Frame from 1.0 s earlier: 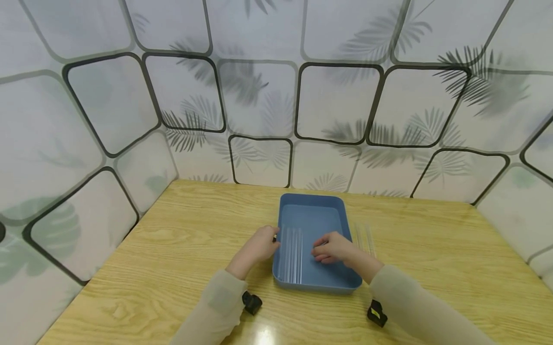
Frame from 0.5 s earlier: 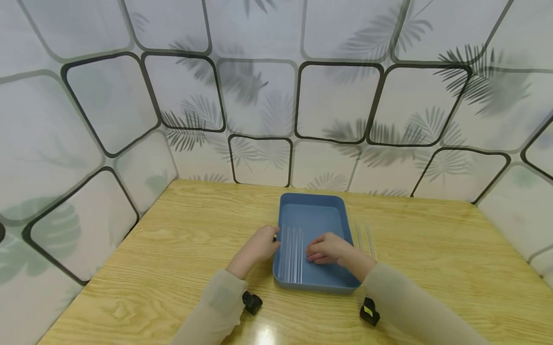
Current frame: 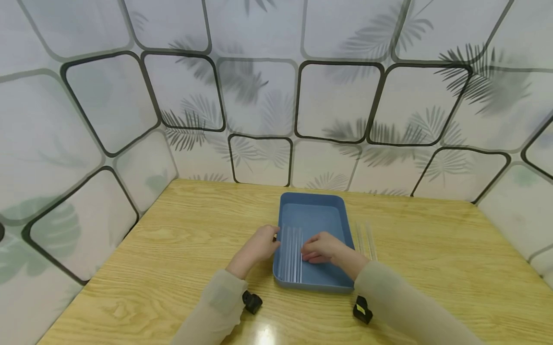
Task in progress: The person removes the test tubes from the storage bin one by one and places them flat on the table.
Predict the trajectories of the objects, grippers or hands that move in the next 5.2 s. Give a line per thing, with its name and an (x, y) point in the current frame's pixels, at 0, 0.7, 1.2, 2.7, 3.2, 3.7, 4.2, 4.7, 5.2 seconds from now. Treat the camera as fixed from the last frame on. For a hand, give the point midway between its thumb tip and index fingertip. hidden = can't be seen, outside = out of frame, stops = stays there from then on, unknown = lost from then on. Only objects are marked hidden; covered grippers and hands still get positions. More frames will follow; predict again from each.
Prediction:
clear glass test tube: (299, 255) (299, 255) (299, 255) (303, 251) (307, 250) (318, 246) (335, 243) (348, 243) (361, 243)
right hand: (301, 249) (298, 249) (299, 250) (301, 241) (306, 238) (316, 234) (333, 231) (346, 232) (360, 234)

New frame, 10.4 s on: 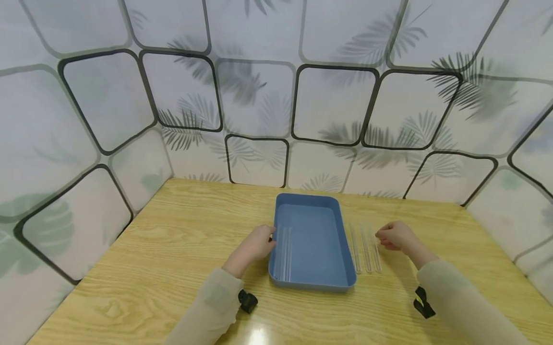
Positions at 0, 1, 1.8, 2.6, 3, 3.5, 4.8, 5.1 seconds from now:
right hand: (377, 236) (369, 237) (369, 236) (371, 236) (371, 236) (371, 233) (332, 231) (324, 236)

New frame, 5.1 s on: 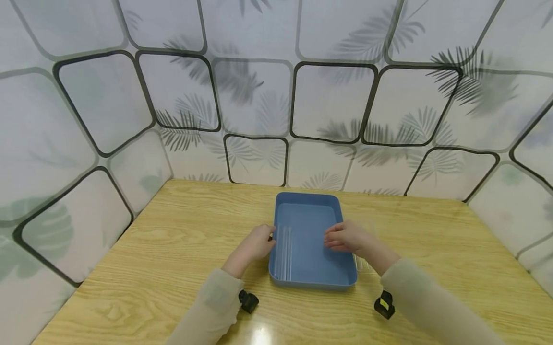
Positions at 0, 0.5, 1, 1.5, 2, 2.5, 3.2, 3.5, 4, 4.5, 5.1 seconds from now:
right hand: (324, 235) (312, 243) (302, 244) (297, 246) (293, 248) (290, 248) (288, 250) (288, 250) (288, 249) (288, 249) (292, 237)

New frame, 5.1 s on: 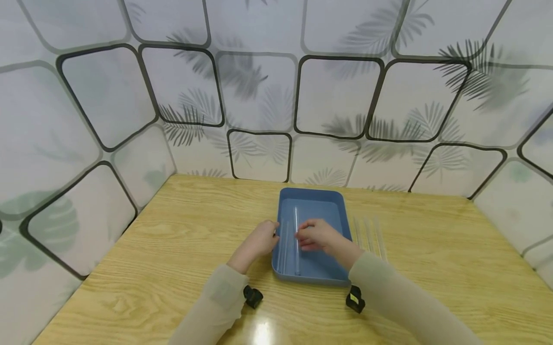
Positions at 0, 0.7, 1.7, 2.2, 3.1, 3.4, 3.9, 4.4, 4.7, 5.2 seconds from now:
clear glass test tube: (297, 241) (309, 238) (349, 235) (370, 234) (390, 235) (390, 239) (392, 241) stops
right hand: (296, 233) (309, 227) (348, 226) (368, 225) (386, 231) (388, 233) (390, 234) stops

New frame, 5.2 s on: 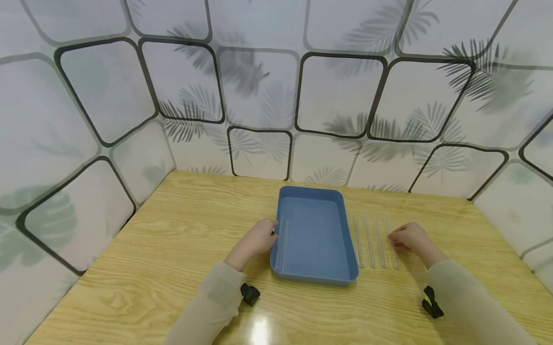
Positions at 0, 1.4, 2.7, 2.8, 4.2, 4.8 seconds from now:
right hand: (389, 239) (390, 238) (390, 238) (390, 238) (358, 223) (334, 230)

